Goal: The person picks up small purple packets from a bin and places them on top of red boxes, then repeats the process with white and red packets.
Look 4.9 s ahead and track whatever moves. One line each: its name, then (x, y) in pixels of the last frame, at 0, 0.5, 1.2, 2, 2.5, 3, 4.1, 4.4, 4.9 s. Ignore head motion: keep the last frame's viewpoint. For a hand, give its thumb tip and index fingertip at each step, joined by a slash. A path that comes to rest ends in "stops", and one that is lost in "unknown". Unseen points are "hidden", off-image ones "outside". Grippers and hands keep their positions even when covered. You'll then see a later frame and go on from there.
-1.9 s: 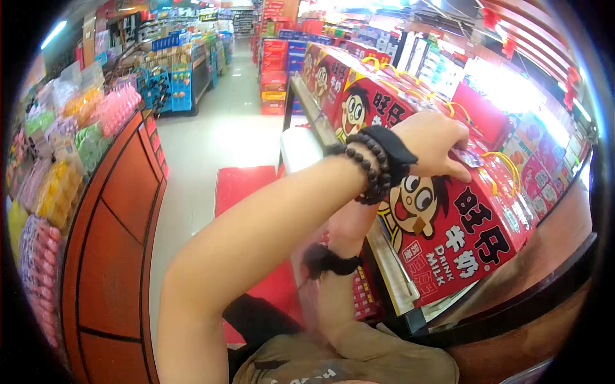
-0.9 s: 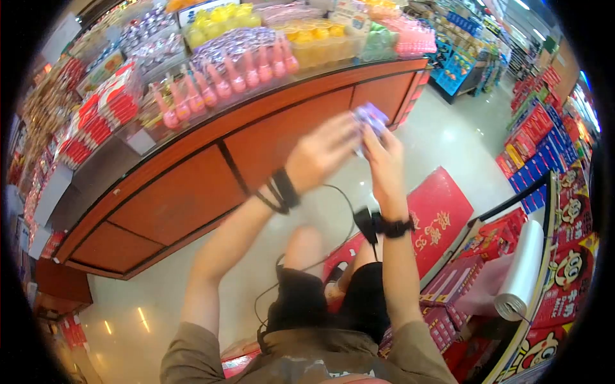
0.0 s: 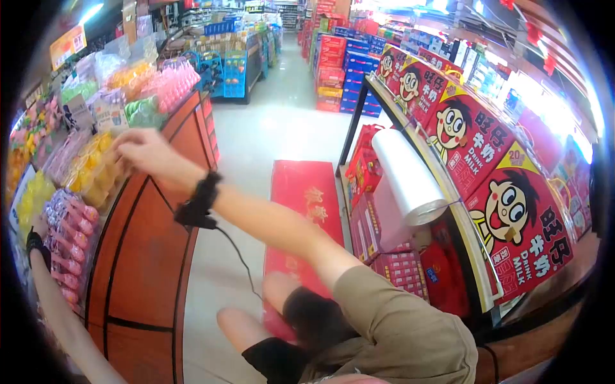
small purple packet: hidden hidden hidden (257, 239) (94, 162) (84, 95) hidden hidden hidden
left hand: (43, 198)/(41, 194) (149, 17)/(149, 10) (545, 181)/(539, 170) (250, 254)/(245, 233) (90, 153)/(94, 146) (70, 111)/(78, 120) (42, 231)/(44, 235) (32, 193)/(33, 191) (152, 58)/(168, 59)
right hand: (122, 149)/(115, 151) (521, 110)/(521, 96) (519, 134)/(515, 119) (257, 241)/(252, 239) (107, 159)/(108, 177) (90, 76)/(91, 97) (30, 184)/(33, 186) (92, 127)/(94, 134) (360, 80)/(349, 80)

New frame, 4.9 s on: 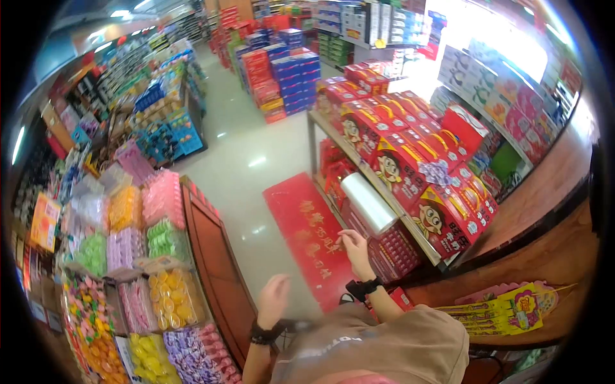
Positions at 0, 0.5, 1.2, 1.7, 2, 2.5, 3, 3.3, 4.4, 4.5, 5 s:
small purple packet: hidden hidden (442, 175) (448, 179) (434, 179) (380, 205) (278, 286) (236, 344) hidden hidden hidden
left hand: (286, 283)/(287, 277) (419, 216)/(421, 207) (442, 180)/(442, 172) (445, 182)/(449, 176) (429, 189)/(432, 177) (377, 202)/(376, 203) (277, 299)/(274, 294) (244, 355)/(242, 352) outside outside outside
right hand: (344, 235)/(339, 234) (435, 218)/(441, 211) (438, 196)/(443, 192) (451, 192)/(445, 190) (434, 187)/(430, 187) (385, 210)/(386, 213) (289, 285)/(294, 284) (244, 340)/(243, 338) (168, 338)/(168, 336) (163, 339)/(161, 336) outside

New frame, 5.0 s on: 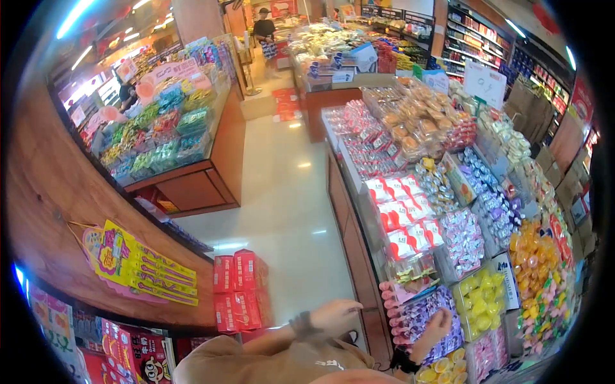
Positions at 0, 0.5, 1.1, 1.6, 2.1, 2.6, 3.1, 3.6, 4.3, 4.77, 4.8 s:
small purple packet: hidden hidden hidden (127, 377) (127, 377) (132, 379) outside outside (425, 324) (435, 333) (432, 335)
left hand: (357, 314)/(361, 309) (248, 306)/(249, 299) (214, 362)/(210, 359) outside outside outside outside outside (422, 323)/(427, 317) (430, 329)/(437, 325) (430, 330)/(437, 327)
right hand: (439, 312)/(438, 310) (267, 307)/(265, 301) (188, 331)/(188, 330) outside outside/(126, 382) (133, 377)/(130, 380) outside outside (420, 329)/(430, 328) (430, 344)/(436, 339) (427, 348)/(433, 343)

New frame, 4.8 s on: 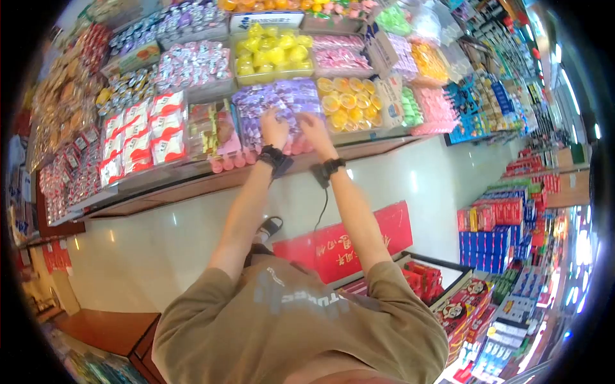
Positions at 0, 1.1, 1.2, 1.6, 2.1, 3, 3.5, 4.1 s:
small purple packet: hidden (408, 380) (407, 381) (401, 383) (411, 361) (347, 173) (311, 104) hidden
left hand: (280, 117)/(278, 109) (404, 376)/(409, 377) (403, 377)/(409, 378) (400, 376)/(404, 380) (402, 362)/(408, 363) (340, 188)/(345, 177) (305, 108)/(305, 98) (365, 182)/(371, 173)
right hand: (302, 122)/(299, 115) (400, 382)/(402, 382) (398, 383)/outside (398, 381)/(401, 382) (408, 364)/(412, 363) (348, 185)/(352, 171) (310, 107)/(308, 101) (363, 178)/(361, 169)

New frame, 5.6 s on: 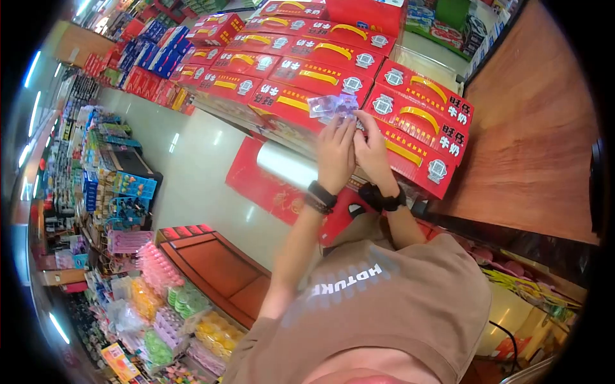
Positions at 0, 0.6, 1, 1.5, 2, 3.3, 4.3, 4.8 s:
small purple packet: (346, 111) (315, 163) (250, 252) (253, 353) (267, 382) hidden hidden hidden
small purple packet: hidden (326, 109) (326, 109) hidden hidden hidden (329, 107) (305, 142)
left hand: (354, 142)/(353, 122) (328, 185)/(322, 175) (260, 262)/(247, 260) (258, 356)/(254, 355) (273, 381)/(271, 383) (249, 280)/(246, 276) (320, 111)/(314, 96) (304, 152)/(293, 143)
right hand: (357, 131)/(356, 115) (321, 165)/(317, 154) (255, 245)/(251, 243) (260, 352)/(260, 350) (270, 380)/(271, 376) (267, 260)/(266, 260) (328, 128)/(326, 120) (317, 143)/(318, 137)

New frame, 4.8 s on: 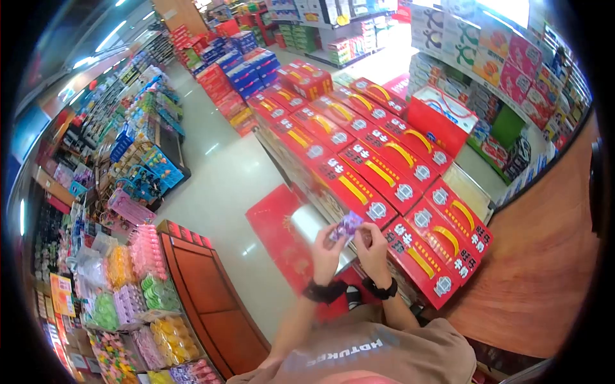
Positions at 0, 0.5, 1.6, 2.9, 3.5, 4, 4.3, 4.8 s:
small purple packet: (347, 227) (284, 288) outside (163, 373) (172, 374) (169, 376) (171, 382) (171, 382)
left hand: (345, 236)/(338, 225) (291, 296)/(290, 286) outside outside outside outside outside outside
right hand: (359, 233)/(361, 229) (289, 285)/(291, 283) outside (162, 375)/(165, 374) (172, 375)/(174, 374) (168, 376)/(164, 373) outside outside

